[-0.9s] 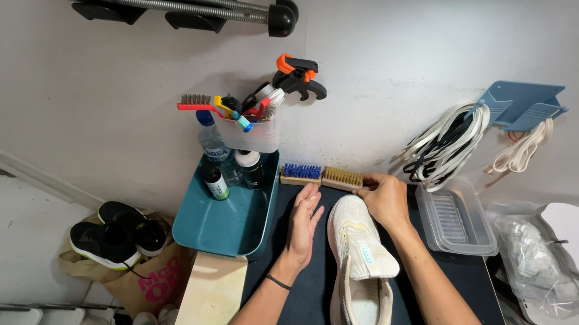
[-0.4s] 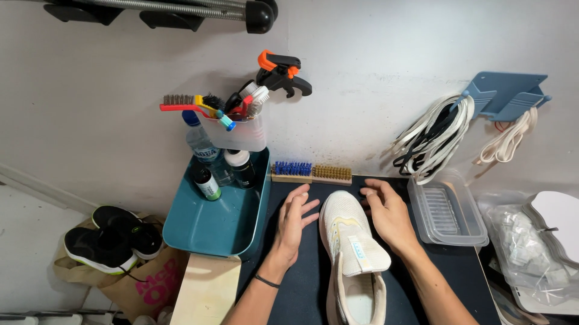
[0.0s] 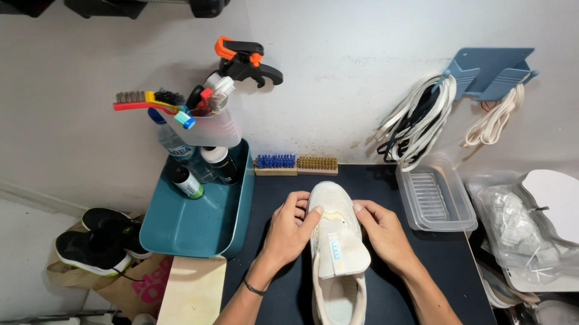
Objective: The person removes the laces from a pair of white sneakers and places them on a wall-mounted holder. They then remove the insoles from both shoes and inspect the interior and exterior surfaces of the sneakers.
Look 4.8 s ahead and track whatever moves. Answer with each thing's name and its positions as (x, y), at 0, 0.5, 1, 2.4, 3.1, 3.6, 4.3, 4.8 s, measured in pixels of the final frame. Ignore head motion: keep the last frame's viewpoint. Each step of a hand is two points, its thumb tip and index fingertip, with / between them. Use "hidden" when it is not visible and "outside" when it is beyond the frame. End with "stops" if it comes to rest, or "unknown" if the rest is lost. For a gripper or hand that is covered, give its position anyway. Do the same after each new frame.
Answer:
white sneaker: (337, 253) (339, 252) (330, 245) (326, 241) (326, 240) (327, 240) (346, 237) (349, 239)
left hand: (319, 210)/(312, 198) (329, 214)/(322, 178) (320, 213)/(300, 169) (297, 199)/(285, 171) (296, 196)/(286, 171) (295, 197)/(288, 171) (303, 198)/(296, 175) (311, 203)/(297, 180)
right hand: (355, 206)/(343, 207) (365, 199)/(353, 202) (355, 217)/(356, 186) (346, 237)/(332, 213) (342, 232)/(335, 241) (359, 234)/(343, 248) (376, 214)/(368, 224) (390, 209)/(370, 222)

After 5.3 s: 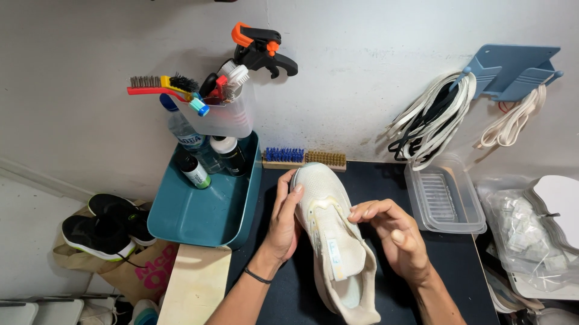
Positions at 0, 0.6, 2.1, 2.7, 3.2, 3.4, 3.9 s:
white sneaker: (334, 240) (331, 242) (332, 249) (343, 233) (339, 227) (336, 222) (332, 218)
left hand: (300, 187)/(303, 174) (302, 186)/(306, 172) (305, 192)/(327, 186) (335, 229)/(340, 191) (334, 224)/(331, 187) (331, 218)/(327, 184) (326, 209)/(319, 181)
right hand: (391, 234)/(366, 218) (355, 210)/(347, 225) (380, 214)/(346, 189) (388, 198)/(361, 188) (377, 209)/(367, 182) (357, 219)/(357, 186) (354, 223)/(356, 186)

